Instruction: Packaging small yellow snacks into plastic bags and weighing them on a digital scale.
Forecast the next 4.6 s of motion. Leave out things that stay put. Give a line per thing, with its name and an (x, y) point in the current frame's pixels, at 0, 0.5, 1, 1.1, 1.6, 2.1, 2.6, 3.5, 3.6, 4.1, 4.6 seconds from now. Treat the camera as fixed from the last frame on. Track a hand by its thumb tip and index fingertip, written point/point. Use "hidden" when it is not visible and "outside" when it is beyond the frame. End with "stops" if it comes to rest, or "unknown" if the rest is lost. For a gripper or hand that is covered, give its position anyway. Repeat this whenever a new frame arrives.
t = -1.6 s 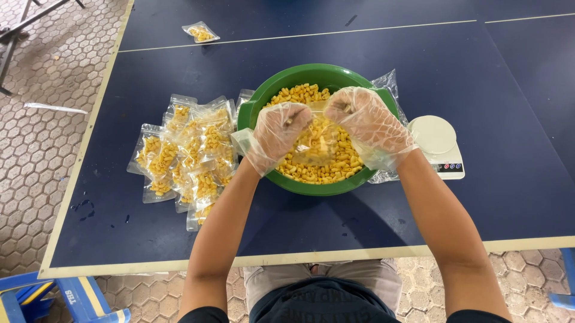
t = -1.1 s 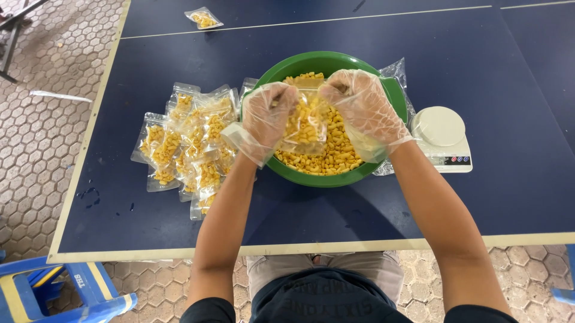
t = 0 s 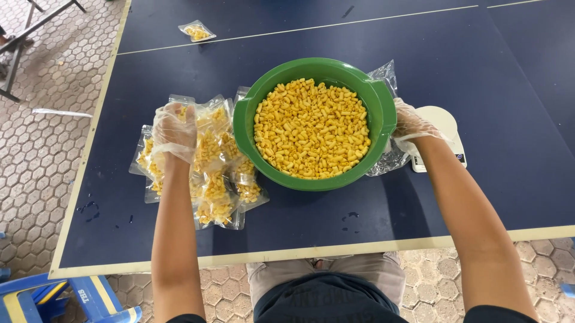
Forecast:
clear zip bag for yellow snacks: hidden hidden hidden hidden hidden (401, 100) (362, 77) (333, 114) (336, 117) (334, 123) (331, 121)
empty clear zip bag: hidden hidden hidden hidden hidden (404, 100) (357, 92) (332, 122) (337, 124) (339, 134) (346, 119)
left hand: (191, 110)/(181, 107) (285, 111)/(280, 100) (313, 129)/(308, 114) (313, 129)/(308, 114) (312, 129)/(306, 115) (312, 129)/(306, 114) (360, 141)/(323, 72) (364, 154)/(333, 76) (366, 150)/(333, 77) (362, 156)/(340, 84) (360, 149)/(337, 81)
right hand: (400, 117)/(402, 115) (393, 121)/(395, 115) (411, 130)/(412, 120) (412, 132)/(414, 121) (379, 100)/(383, 86) (393, 102)/(397, 86) (385, 65)/(390, 58) (330, 111)/(334, 100) (331, 109)/(332, 99) (344, 116)/(337, 130) (349, 119)/(346, 106)

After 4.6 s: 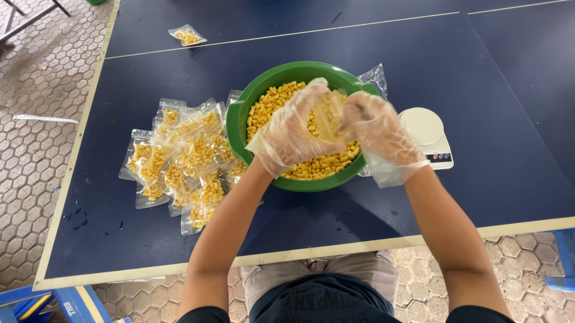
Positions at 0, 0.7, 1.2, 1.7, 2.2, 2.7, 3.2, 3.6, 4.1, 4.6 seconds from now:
clear zip bag for yellow snacks: (322, 121) (284, 117) (298, 120) (308, 124) (302, 122) (305, 128) (305, 129) (305, 129) (309, 129) (297, 101)
empty clear zip bag: (336, 114) (411, 126) stops
left hand: (350, 148)/(326, 82) (312, 136)/(284, 82) (329, 145)/(300, 87) (331, 151)/(310, 93) (331, 142)/(306, 96) (330, 151)/(314, 103) (329, 152)/(313, 102) (329, 153)/(315, 101) (331, 154)/(316, 105) (318, 110)/(311, 125)
right hand: (339, 119)/(336, 107) (417, 111)/(410, 112) (381, 93)/(403, 85) (319, 122)/(317, 128) (318, 115)/(311, 128) (313, 115)/(314, 123) (311, 115)/(315, 124) (311, 118)/(311, 124) (320, 123)/(313, 122) (314, 119)/(310, 127)

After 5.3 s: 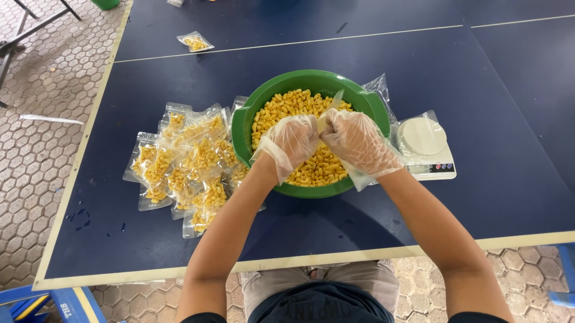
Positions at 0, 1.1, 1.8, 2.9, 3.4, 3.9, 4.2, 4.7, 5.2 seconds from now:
clear zip bag for yellow snacks: (326, 115) (322, 128) (329, 140) (282, 100) (296, 110) (305, 114) stops
left hand: (316, 130)/(312, 138) (337, 155)/(327, 106) (352, 169)/(329, 109) (311, 116)/(282, 72) (321, 120)/(298, 87) (322, 127)/(304, 101) (324, 128)/(304, 100) (323, 125)/(303, 101) (330, 128)/(306, 102)
right hand: (326, 130)/(333, 133) (330, 128)/(333, 132) (329, 135)/(324, 134) (290, 151)/(300, 119) (315, 132)/(315, 139) (307, 95)/(307, 90) (303, 98)/(307, 89) (307, 99)/(306, 95) (295, 105)/(296, 104)

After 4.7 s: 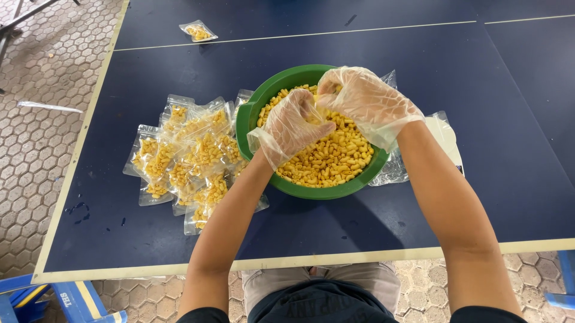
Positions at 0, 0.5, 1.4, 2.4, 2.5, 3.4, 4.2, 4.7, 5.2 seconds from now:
clear zip bag for yellow snacks: (315, 115) (316, 120) (316, 117) (315, 121) (309, 119) (307, 118) (311, 119) (311, 117) (303, 110)
left hand: (332, 127)/(311, 101) (339, 130)/(315, 103) (341, 119)/(315, 98) (331, 126)/(316, 109) (327, 123)/(312, 110) (319, 126)/(308, 112) (324, 128)/(310, 108) (322, 127)/(310, 107) (326, 119)/(306, 91)
right hand: (317, 100)/(316, 96) (305, 107)/(305, 105) (323, 110)/(323, 115) (315, 99)/(325, 131) (324, 92)/(320, 114) (327, 91)/(325, 92) (312, 93)/(310, 82) (317, 85)/(316, 87) (316, 169)/(312, 147)

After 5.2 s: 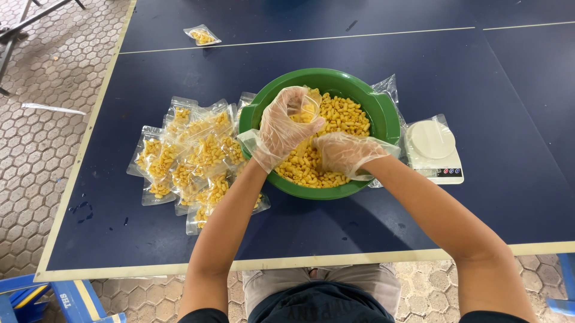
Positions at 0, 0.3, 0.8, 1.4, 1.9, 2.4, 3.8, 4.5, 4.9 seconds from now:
clear zip bag for yellow snacks: (305, 110) (309, 114) (314, 118) (316, 116) (307, 117) (308, 116) (313, 120) (313, 115) (309, 115)
left hand: (327, 120)/(308, 92) (329, 125)/(311, 100) (328, 128)/(312, 105) (328, 128)/(312, 106) (329, 121)/(315, 101) (325, 119)/(308, 99) (323, 126)/(310, 106) (326, 123)/(311, 102) (328, 121)/(310, 100)
right hand: (318, 169)/(313, 148) (323, 114)/(317, 112) (314, 100)/(317, 90) (316, 96)/(316, 93) (312, 109)/(314, 112) (309, 101)/(315, 126) (319, 104)/(318, 98) (323, 94)/(317, 102) (314, 109)/(320, 109)

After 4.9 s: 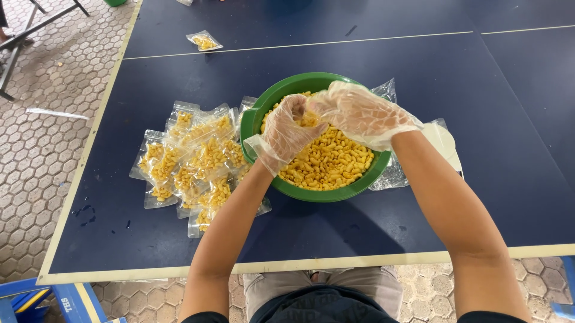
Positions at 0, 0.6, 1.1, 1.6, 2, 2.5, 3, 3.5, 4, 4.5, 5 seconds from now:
clear zip bag for yellow snacks: (309, 118) (308, 117) (307, 118) (313, 118) (313, 118) (306, 113) (311, 115) (324, 129) (314, 132) (317, 123) (314, 140)
left hand: (328, 124)/(310, 103) (327, 121)/(308, 102) (325, 124)/(306, 103) (327, 126)/(311, 105) (328, 127)/(310, 107) (326, 119)/(309, 99) (328, 115)/(312, 100) (305, 106)/(306, 105) (307, 107)/(307, 107) (303, 103)/(303, 103) (311, 117)/(312, 116)
right hand: (314, 112)/(320, 112) (309, 99)/(314, 108) (327, 168)/(321, 152) (319, 103)/(314, 103) (317, 102)/(309, 104) (320, 105)/(316, 107) (321, 113)/(315, 110) (334, 100)/(329, 99) (324, 111)/(323, 109) (334, 100)/(328, 90) (318, 120)/(321, 116)

